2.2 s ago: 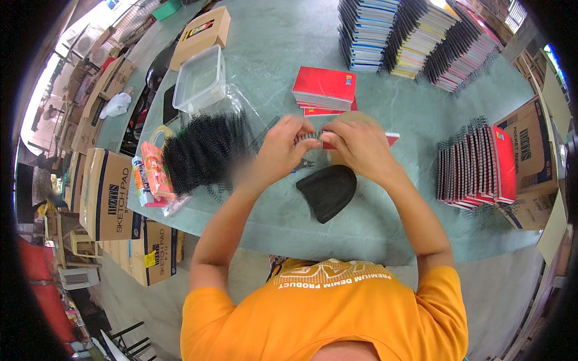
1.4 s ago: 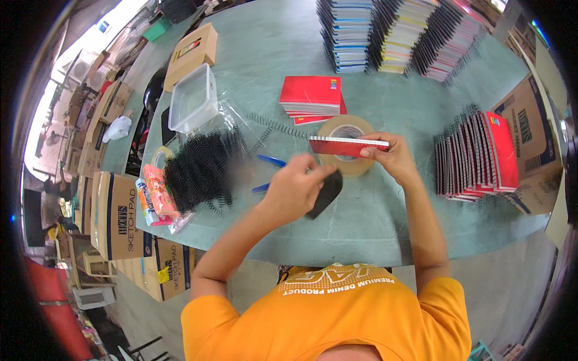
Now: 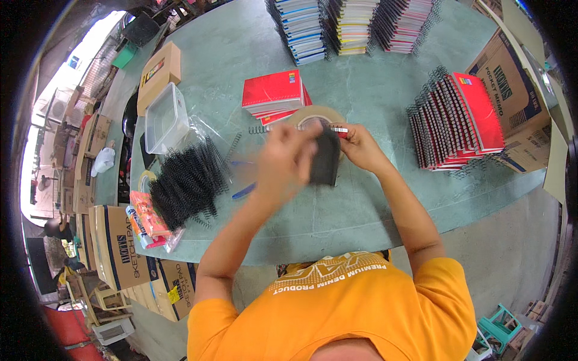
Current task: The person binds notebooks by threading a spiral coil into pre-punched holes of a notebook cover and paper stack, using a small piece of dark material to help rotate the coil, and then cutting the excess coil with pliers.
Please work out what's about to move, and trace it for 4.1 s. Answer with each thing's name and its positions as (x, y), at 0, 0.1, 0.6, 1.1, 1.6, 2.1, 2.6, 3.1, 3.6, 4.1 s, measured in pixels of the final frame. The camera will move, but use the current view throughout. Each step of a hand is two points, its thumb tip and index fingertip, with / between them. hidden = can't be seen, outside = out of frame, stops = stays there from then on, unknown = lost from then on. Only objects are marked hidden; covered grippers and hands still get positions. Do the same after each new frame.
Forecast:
dark rubber pad: (323, 155) (327, 194) (321, 193) stops
red pocket notebook: (336, 131) (303, 139) (322, 136) (291, 136) (509, 89) (467, 98) (478, 105) stops
red pocket notebook: (272, 88) (272, 88) (272, 88) (272, 88) (272, 88) (272, 88) (272, 88) (288, 106) (299, 130) (310, 128)
black spiral coil: (266, 130) (295, 134) (323, 130) (289, 129) (499, 66) (454, 95) (464, 105) stops
black spiral coil: hidden hidden hidden hidden hidden hidden (227, 154) (236, 140) (255, 142) (251, 145)
left hand: (312, 159)/(318, 140) (318, 179)/(323, 162) (333, 140)/(330, 124) (343, 143)/(344, 132) (339, 110)/(317, 66) (359, 190)/(364, 173) (346, 327)/(357, 326) (244, 145)/(237, 140) (270, 143)/(265, 134) (265, 144)/(257, 132)
right hand: (324, 145)/(314, 135) (323, 144)/(313, 133) (333, 142)/(325, 136) (336, 143)/(332, 139) (500, 107)/(499, 79) (466, 125)/(483, 101) (292, 98)/(282, 86) (298, 104)/(286, 96) (296, 128)/(288, 123) (285, 138)/(277, 128)

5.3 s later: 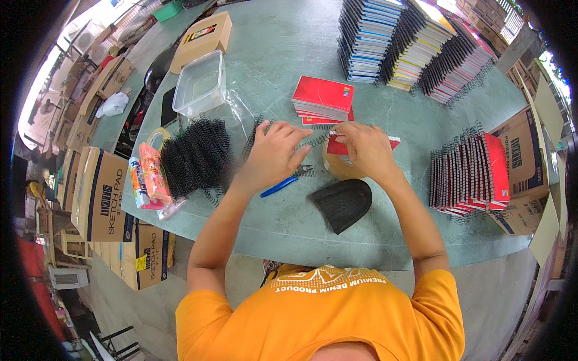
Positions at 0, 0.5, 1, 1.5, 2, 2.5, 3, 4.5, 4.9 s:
dark rubber pad: (342, 204) (342, 204) (314, 140) (316, 141) (345, 163) (354, 165) (345, 213) (340, 211) (340, 211)
red pocket notebook: (361, 143) (361, 146) (360, 151) (356, 152) (360, 151) (365, 157) (338, 150) (353, 147) (484, 147)
black spiral coil: (312, 143) (317, 132) (330, 137) (343, 143) (331, 139) (337, 140) (341, 142) (363, 141) (514, 165)
left hand: (302, 149)/(304, 134) (320, 144)/(314, 133) (313, 157)/(317, 129) (309, 149)/(311, 125) (324, 148)/(336, 131) (342, 158)/(353, 143) (344, 202)/(354, 186) (343, 155)/(344, 139) (389, 188)/(396, 164)
right hand: (339, 141)/(339, 135) (333, 139)/(335, 131) (370, 150)/(368, 141) (361, 155)/(359, 145) (356, 159)/(354, 146) (352, 162)/(343, 151) (352, 161)/(347, 143) (368, 157)/(370, 153) (496, 142)/(495, 125)

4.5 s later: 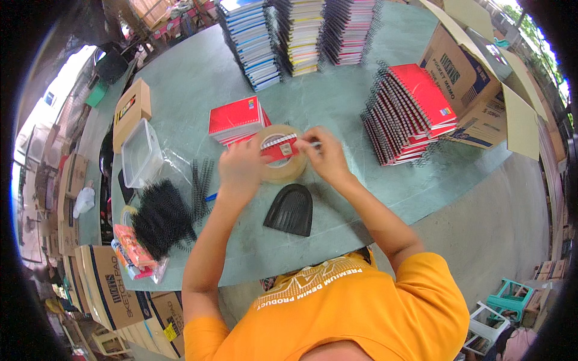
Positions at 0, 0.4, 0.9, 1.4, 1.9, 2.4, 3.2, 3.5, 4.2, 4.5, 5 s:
dark rubber pad: (290, 210) (290, 210) (290, 210) (290, 210) (290, 210) (290, 210) (290, 210) (290, 210) (290, 210) (290, 210) (263, 176)
red pocket notebook: (278, 149) (390, 81) (427, 95) stops
red pocket notebook: (234, 115) (234, 115) (234, 115) (234, 115) (256, 126) (271, 148) (267, 150) (269, 151) (268, 152) (272, 148) (280, 146)
black spiral coil: (276, 141) (424, 76) (442, 89) hidden hidden hidden hidden hidden hidden hidden hidden
left hand: (269, 161)/(264, 146) (310, 172)/(305, 147) (309, 187)/(306, 178) (287, 206)/(284, 198) (226, 183)/(223, 181) (249, 153)/(249, 143) (228, 171)/(235, 167) (234, 162)/(238, 164) (234, 158)/(232, 157) (237, 161)/(230, 155) (257, 185)/(247, 160)
right hand: (294, 151)/(297, 146) (397, 68)/(396, 53) (439, 85)/(433, 73) (247, 112)/(236, 106) (272, 122)/(261, 115) (282, 144)/(276, 137) (262, 151)/(255, 144) (260, 154)/(252, 148) (260, 156)/(251, 151) (249, 155)/(246, 147) (282, 146)/(281, 137)

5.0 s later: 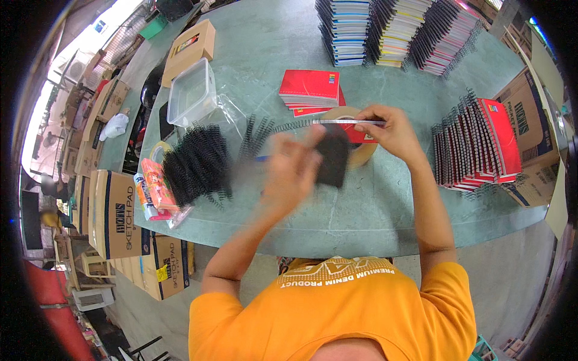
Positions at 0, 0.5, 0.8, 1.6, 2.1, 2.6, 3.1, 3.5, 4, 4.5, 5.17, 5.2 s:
dark rubber pad: (331, 156) (332, 158) (326, 128) (355, 158) (344, 211) stops
red pocket notebook: (353, 130) (349, 132) (357, 132) (367, 136) (363, 138) (364, 140) (359, 138) (358, 139) (364, 127) (361, 137) stops
black spiral coil: (291, 125) (319, 127) (347, 127) (303, 129) (366, 134) (369, 139) (367, 133) (363, 134) (360, 125) (360, 130) stops
left hand: (319, 163)/(317, 134) (312, 147)/(320, 125) (317, 135)/(325, 112) (342, 151)/(348, 125) (359, 144)/(363, 131) (358, 143)/(362, 130) (361, 136)/(360, 130) (360, 133)/(360, 126) (361, 135)/(363, 117) (357, 136)/(359, 119) (372, 139)/(368, 122) (372, 138)/(370, 122)
right hand: (354, 131)/(355, 122) (356, 136)/(353, 127) (356, 139)/(352, 127) (356, 138)/(348, 127) (365, 144)/(365, 131) (372, 144)/(369, 136) (374, 139)/(370, 132) (374, 140)/(372, 132) (366, 133)/(367, 121) (372, 137)/(365, 125) (373, 139)/(368, 133) (374, 139)/(368, 133)

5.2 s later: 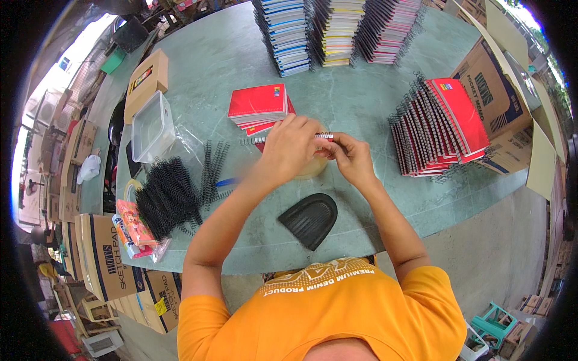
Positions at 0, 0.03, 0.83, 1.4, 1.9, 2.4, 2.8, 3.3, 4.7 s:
red pocket notebook: (312, 144) (312, 144) (312, 158) (458, 109) (467, 114) stops
red pocket notebook: (257, 100) (257, 100) (257, 100) (257, 100) (257, 100) (257, 100) (255, 100) (281, 138) (297, 147)
black spiral coil: (316, 136) (316, 137) (311, 156) (446, 108) (453, 115) stops
black spiral coil: hidden hidden hidden hidden hidden (229, 161) (205, 171) (228, 159) (254, 152)
left hand: (323, 145)/(317, 129) (324, 144)/(319, 128) (287, 159)/(298, 140) (313, 156)/(310, 132) (272, 181)/(270, 173) (235, 170)/(230, 162) (204, 160)/(209, 156) (227, 161)/(236, 160) (258, 159)/(249, 148)
right hand: (328, 144)/(321, 139) (328, 144)/(322, 139) (328, 156)/(319, 140) (455, 144)/(465, 118) unknown

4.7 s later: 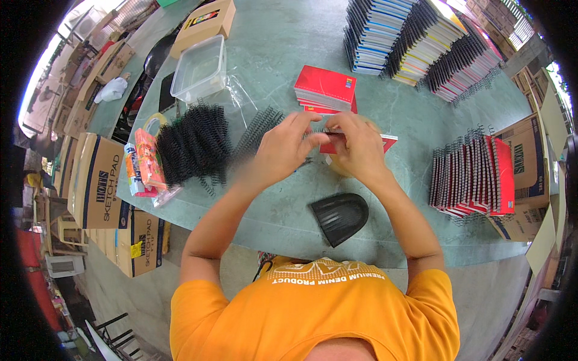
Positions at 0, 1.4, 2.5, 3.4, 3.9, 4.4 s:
dark rubber pad: (340, 218) (334, 124) (340, 211) stops
red pocket notebook: (358, 143) (359, 145) (347, 143) (333, 139) (333, 137) (358, 154)
black spiral coil: (316, 132) (351, 137) (341, 132) (333, 130) (334, 129) (359, 152)
left hand: (318, 140)/(312, 125) (321, 142)/(340, 119) (346, 187)/(357, 170) (381, 166)/(387, 154) (380, 164)/(386, 155) (331, 149)/(334, 140)
right hand: (331, 134)/(331, 128) (361, 151)/(359, 140) (361, 152)/(357, 138) (371, 161)/(369, 154) (374, 163)/(372, 156) (373, 163)/(386, 146)

